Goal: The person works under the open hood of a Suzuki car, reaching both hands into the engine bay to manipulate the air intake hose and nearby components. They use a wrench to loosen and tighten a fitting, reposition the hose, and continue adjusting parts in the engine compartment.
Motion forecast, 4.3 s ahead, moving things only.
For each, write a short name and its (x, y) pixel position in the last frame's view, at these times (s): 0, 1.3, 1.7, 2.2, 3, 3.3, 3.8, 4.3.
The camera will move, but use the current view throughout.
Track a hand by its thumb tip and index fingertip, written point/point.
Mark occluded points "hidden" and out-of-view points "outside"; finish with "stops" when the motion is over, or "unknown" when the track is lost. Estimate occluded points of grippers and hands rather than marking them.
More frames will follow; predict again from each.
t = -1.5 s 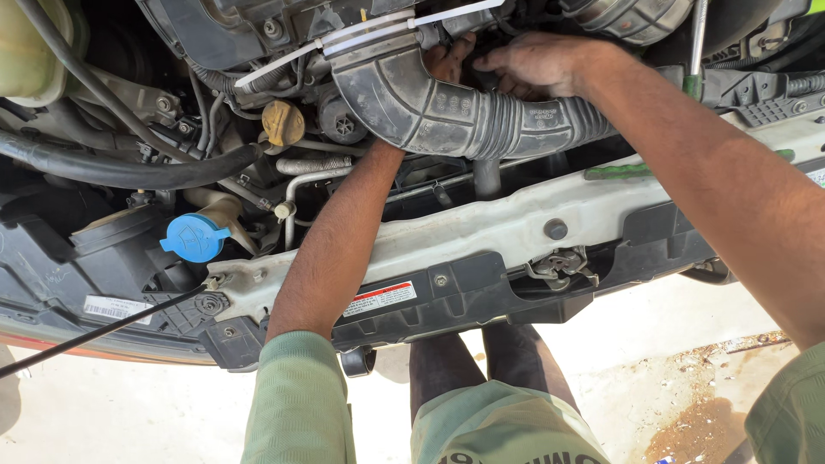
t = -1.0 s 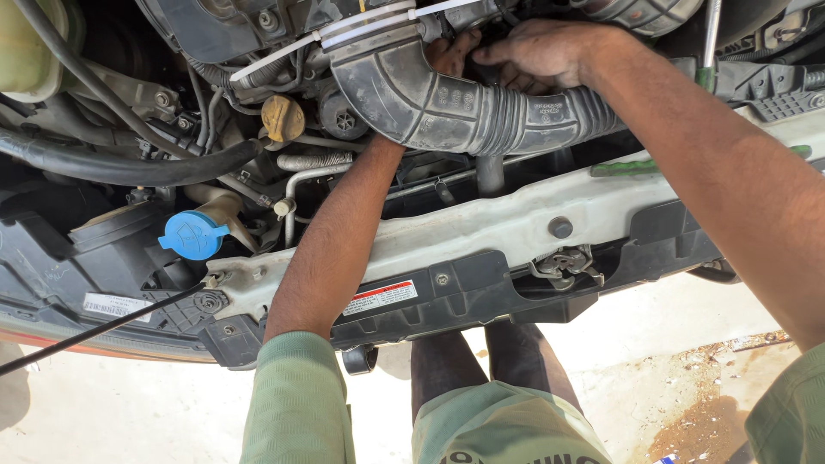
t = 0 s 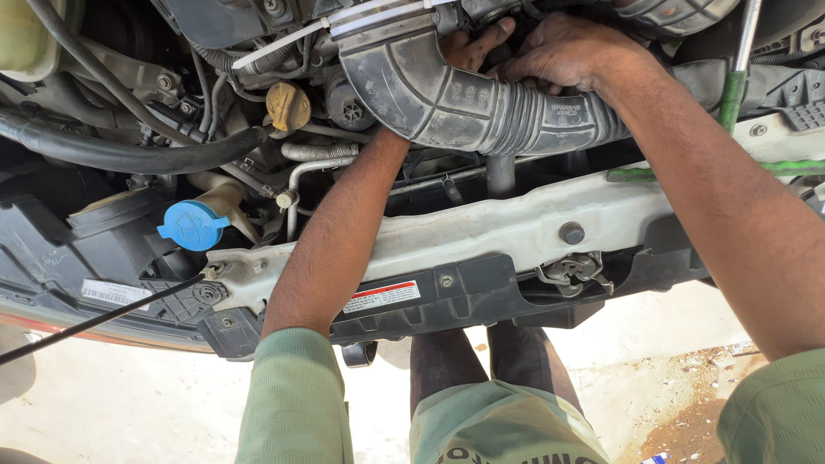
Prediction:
left hand: (472, 63)/(461, 5) (470, 58)/outside (468, 60)/(452, 2) (476, 62)/(462, 3) (506, 78)/(512, 15) stops
right hand: (485, 76)/(513, 82) (481, 65)/(510, 63) (483, 47)/(505, 68) (484, 55)/(506, 53) (484, 79)/(504, 78) (483, 78)/(521, 94) (485, 83)/(516, 79) (487, 79)/(514, 70)

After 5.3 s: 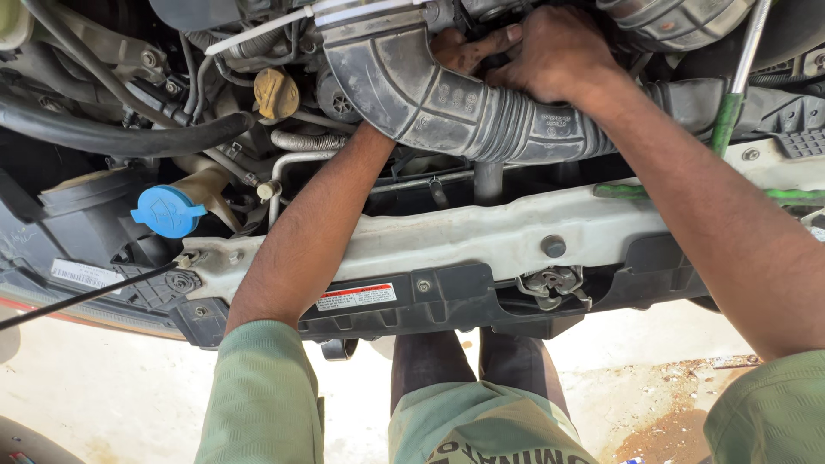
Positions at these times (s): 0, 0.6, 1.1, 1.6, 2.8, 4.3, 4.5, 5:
right hand: (480, 84)/(522, 75) (491, 88)/(518, 86) (489, 53)/(519, 79) (492, 64)/(524, 59) (504, 53)/(522, 53) (487, 67)/(501, 70) (489, 72)/(509, 65) (492, 56)/(503, 66)

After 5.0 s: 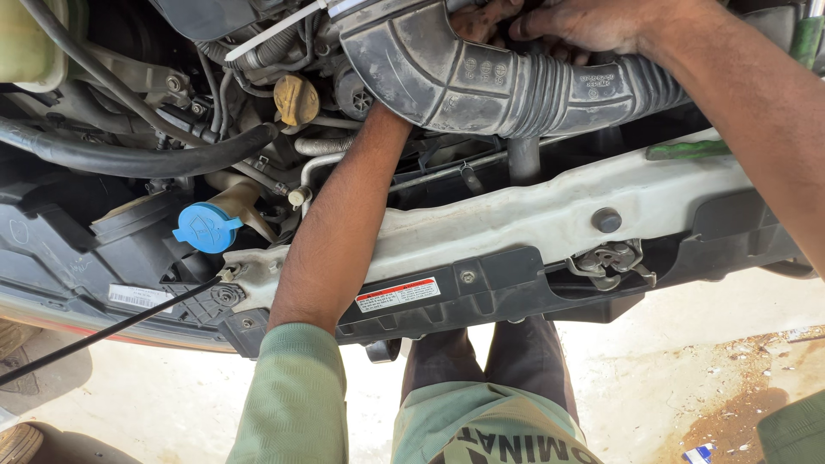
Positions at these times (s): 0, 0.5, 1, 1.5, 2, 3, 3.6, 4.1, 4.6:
right hand: (509, 30)/(522, 40) (516, 28)/(533, 26) (516, 61)/(556, 52) (504, 50)/(561, 72) (508, 55)/(566, 61) (509, 52)/(548, 40) (508, 50)/(551, 48) (518, 61)/(545, 47) (532, 60)/(557, 47)

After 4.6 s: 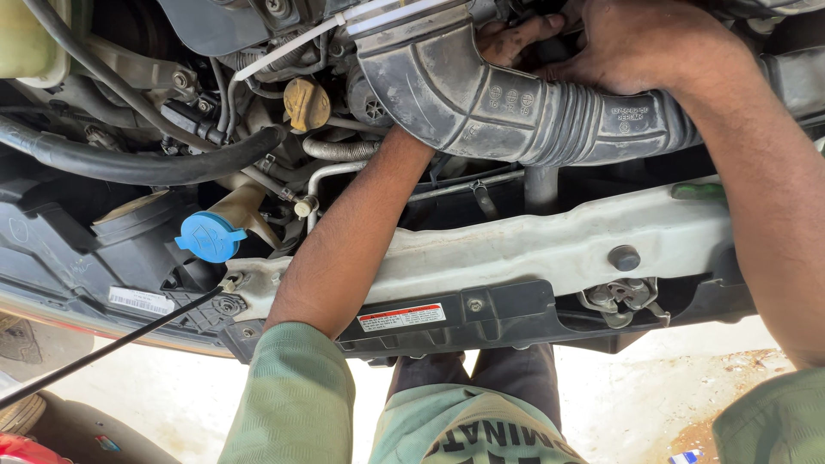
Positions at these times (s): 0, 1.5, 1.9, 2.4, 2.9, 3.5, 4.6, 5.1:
right hand: (556, 70)/(583, 58) (537, 59)/(556, 42) (540, 49)/(550, 36) (537, 72)/(559, 43) (536, 56)/(557, 40) (545, 51)/(566, 36) (546, 60)/(566, 47) (545, 56)/(572, 35)

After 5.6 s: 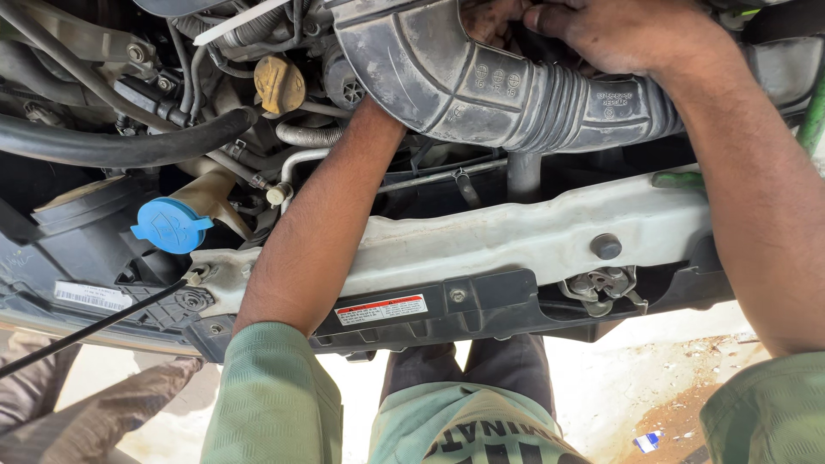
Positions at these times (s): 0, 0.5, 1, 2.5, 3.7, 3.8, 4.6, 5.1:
right hand: (530, 28)/(543, 15) (519, 34)/(539, 27) (518, 55)/(549, 20) (531, 46)/(556, 17) (556, 13)/(591, 11) (547, 18)/(584, 12) (558, 28)/(586, 37) (560, 32)/(590, 39)

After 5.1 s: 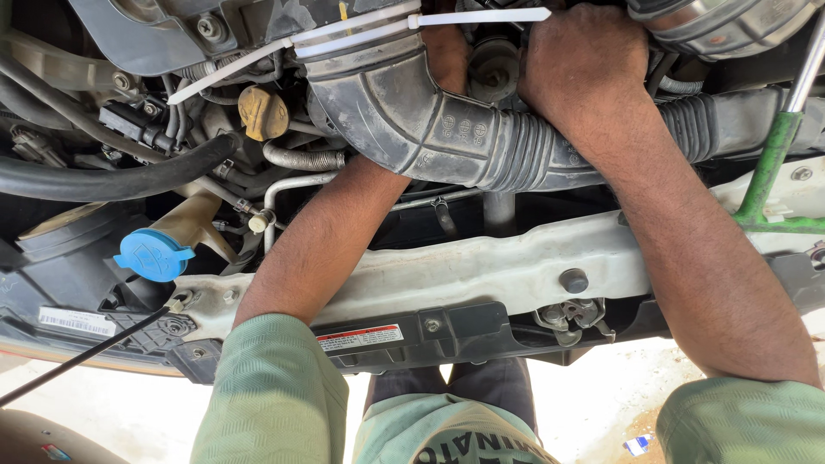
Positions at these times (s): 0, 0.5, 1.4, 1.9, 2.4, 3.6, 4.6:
chrome socket wrench and black-handled driver bunch: hidden hidden (490, 11) (491, 7) (493, 3) (617, 235) (694, 289)
right hand: (544, 56)/(572, 64) (537, 58)/(564, 49) (491, 59)/(509, 16) (476, 39)/outside (491, 31)/outside (608, 280)/(595, 248) (678, 303)/(660, 282)

